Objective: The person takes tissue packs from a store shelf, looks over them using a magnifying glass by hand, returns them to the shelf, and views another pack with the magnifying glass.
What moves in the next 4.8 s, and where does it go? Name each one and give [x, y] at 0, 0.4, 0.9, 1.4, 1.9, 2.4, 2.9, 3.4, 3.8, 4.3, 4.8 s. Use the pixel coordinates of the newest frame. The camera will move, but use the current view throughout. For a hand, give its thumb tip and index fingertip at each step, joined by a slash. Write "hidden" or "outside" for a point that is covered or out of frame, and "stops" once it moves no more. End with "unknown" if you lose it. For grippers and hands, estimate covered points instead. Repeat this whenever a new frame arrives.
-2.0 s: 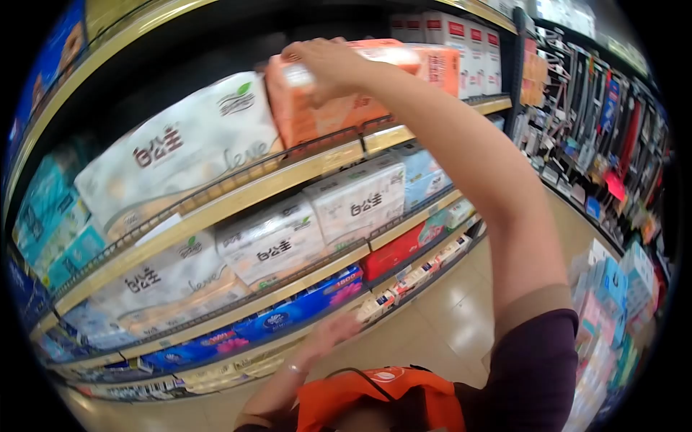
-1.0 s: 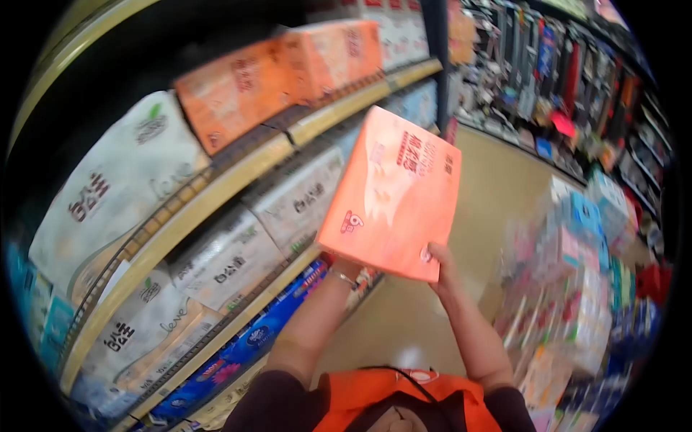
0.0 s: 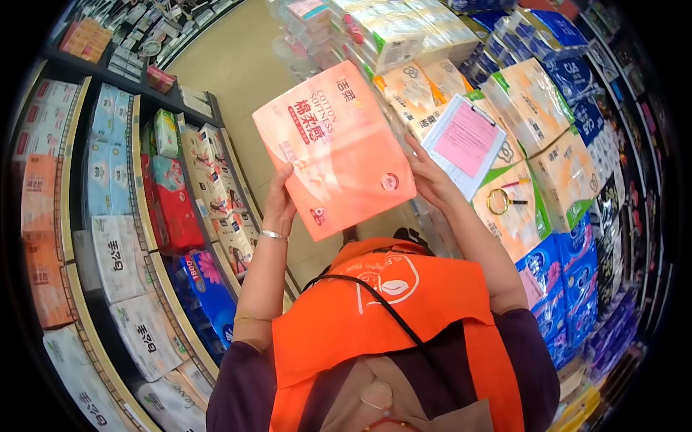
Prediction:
orange tissue pack: [334, 149] [372, 134] [332, 102] [295, 68] [341, 39] [394, 0] outside outside outside outside outside
left hand: [289, 164]/[301, 156] [332, 138]/[333, 126] [288, 118]/[298, 110] [251, 87]/[278, 80] [288, 49]/[319, 45] outside/[374, 6] outside outside outside outside outside
right hand: [411, 159]/[405, 138] [452, 169]/[440, 152] [400, 138]/[401, 111] [335, 108]/[347, 64] [377, 75]/[399, 36] [406, 26]/[445, 16] [369, 8]/outside [350, 10]/outside [394, 31]/[401, 38] [384, 20]/[396, 23] outside

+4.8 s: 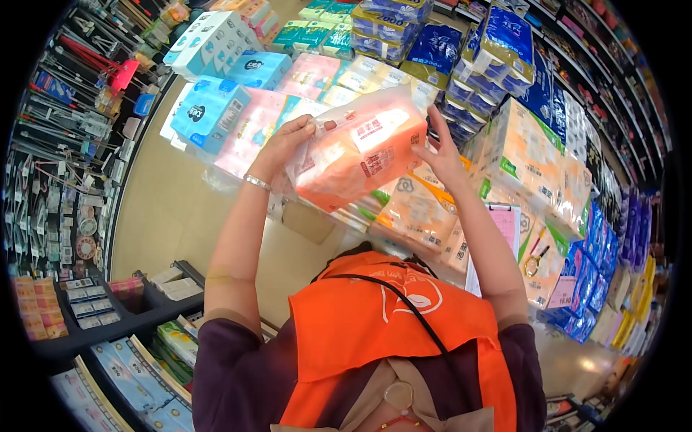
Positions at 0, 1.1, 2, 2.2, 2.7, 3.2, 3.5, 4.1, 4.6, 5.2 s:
orange tissue pack: [357, 149] [342, 147] [344, 161] [345, 160] [341, 158] [336, 165] [335, 168] [334, 169] [339, 155] [367, 145]
left hand: [314, 123]/[320, 126] [287, 152]/[296, 146] [277, 178]/[287, 178] [284, 184]/[290, 179] [293, 179]/[294, 171] [270, 162]/[281, 162] [269, 165]/[282, 164] [267, 163]/[281, 162] [276, 163]/[280, 156] [329, 184]/[308, 169]
right hand: [412, 147]/[433, 107] [399, 149]/[401, 138] [407, 172]/[407, 167] [408, 171]/[407, 168] [409, 165]/[401, 165] [402, 152]/[398, 149] [400, 152]/[397, 151] [400, 154]/[397, 151] [401, 135]/[398, 135] [497, 193]/[507, 185]

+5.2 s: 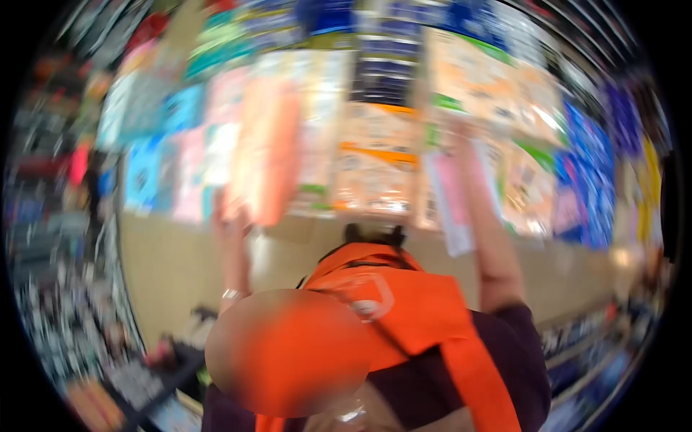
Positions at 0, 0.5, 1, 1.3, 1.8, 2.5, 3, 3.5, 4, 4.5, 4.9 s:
orange tissue pack: [265, 151] [262, 146] [249, 150] [239, 152] [247, 151] [246, 170] [244, 175] [243, 173] [238, 167] [231, 167] [226, 168]
gold-rimmed magnifying glass: [518, 198] [518, 198] [534, 195] [474, 170] [340, 157] [295, 157] [297, 166] [289, 162] [284, 148] [273, 143] [255, 161]
left hand: [239, 208]/[223, 198] [244, 200]/[227, 188] [246, 203]/[232, 183] [233, 204]/[229, 182] [236, 208]/[225, 178] [228, 161]/[228, 146] [232, 166]/[228, 150] [237, 165]/[220, 146] [219, 214]/[213, 208] [234, 235]/[225, 221] [233, 231]/[233, 221]
right hand: [446, 134]/[456, 121] [525, 174]/[531, 176] [545, 182]/[543, 187] [504, 196]/[495, 190] [328, 196]/[328, 185] [259, 202]/[274, 185] [260, 208]/[273, 191] [257, 207]/[269, 190] [257, 192]/[271, 175] [252, 187]/[265, 170] [267, 189]/[266, 167]

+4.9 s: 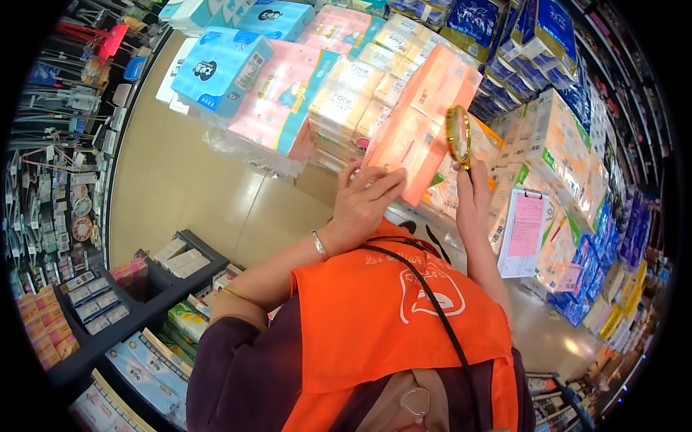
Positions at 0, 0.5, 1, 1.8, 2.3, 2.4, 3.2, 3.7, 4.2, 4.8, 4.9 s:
gold-rimmed magnifying glass: [458, 138] [399, 175] [403, 182] [412, 187] [412, 189] [412, 189] [412, 188] [412, 187] [413, 186] [430, 161] [462, 94]
right hand: [457, 172]/[465, 150] [432, 207]/[430, 185] [434, 211]/[435, 191] [445, 218]/[447, 198] [445, 218]/[448, 197] [445, 218]/[448, 199] [446, 217]/[447, 198] [447, 217]/[448, 197] [447, 216]/[448, 196] [457, 177]/[456, 150] [475, 121]/[474, 98]

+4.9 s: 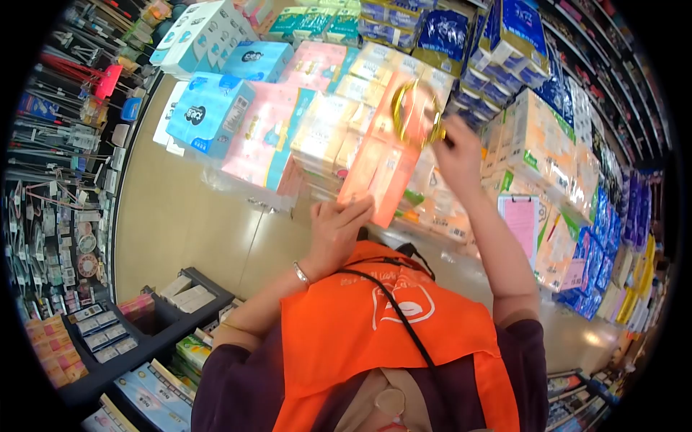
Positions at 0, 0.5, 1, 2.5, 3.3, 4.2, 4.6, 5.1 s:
orange tissue pack: [387, 148] [378, 153] [365, 148] [368, 181] stops
gold-rimmed magnifying glass: [417, 116] [420, 57] [460, 194] [399, 168] stops
left hand: [359, 221]/[371, 209] [344, 225]/[336, 209] [313, 70]/[316, 67] [372, 133]/[368, 109] stops
right hand: [434, 139]/[430, 117] [419, 81]/[412, 84] [438, 230]/[424, 215] [422, 209]/[428, 185] [414, 208]/[421, 184] stops

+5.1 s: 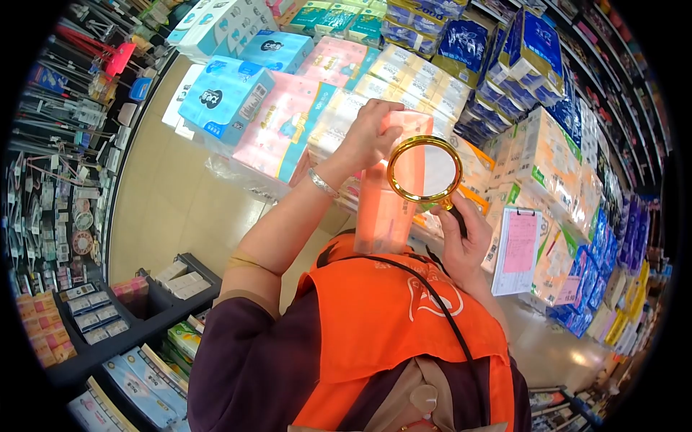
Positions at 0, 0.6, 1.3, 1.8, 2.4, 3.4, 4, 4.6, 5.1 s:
left hand: [401, 133]/[400, 108] [399, 130]/[400, 110] [398, 127]/[399, 113] [396, 127]/[399, 112] [398, 127]/[398, 111] [403, 142]/[392, 132] [399, 144]/[388, 139] stops
right hand: [440, 213]/[447, 188] [444, 212]/[449, 188] [437, 207]/[445, 185] [436, 208]/[442, 186] [434, 208]/[441, 185] [434, 210]/[440, 187] [433, 200]/[440, 178] [433, 210]/[440, 188] [434, 207]/[440, 185]

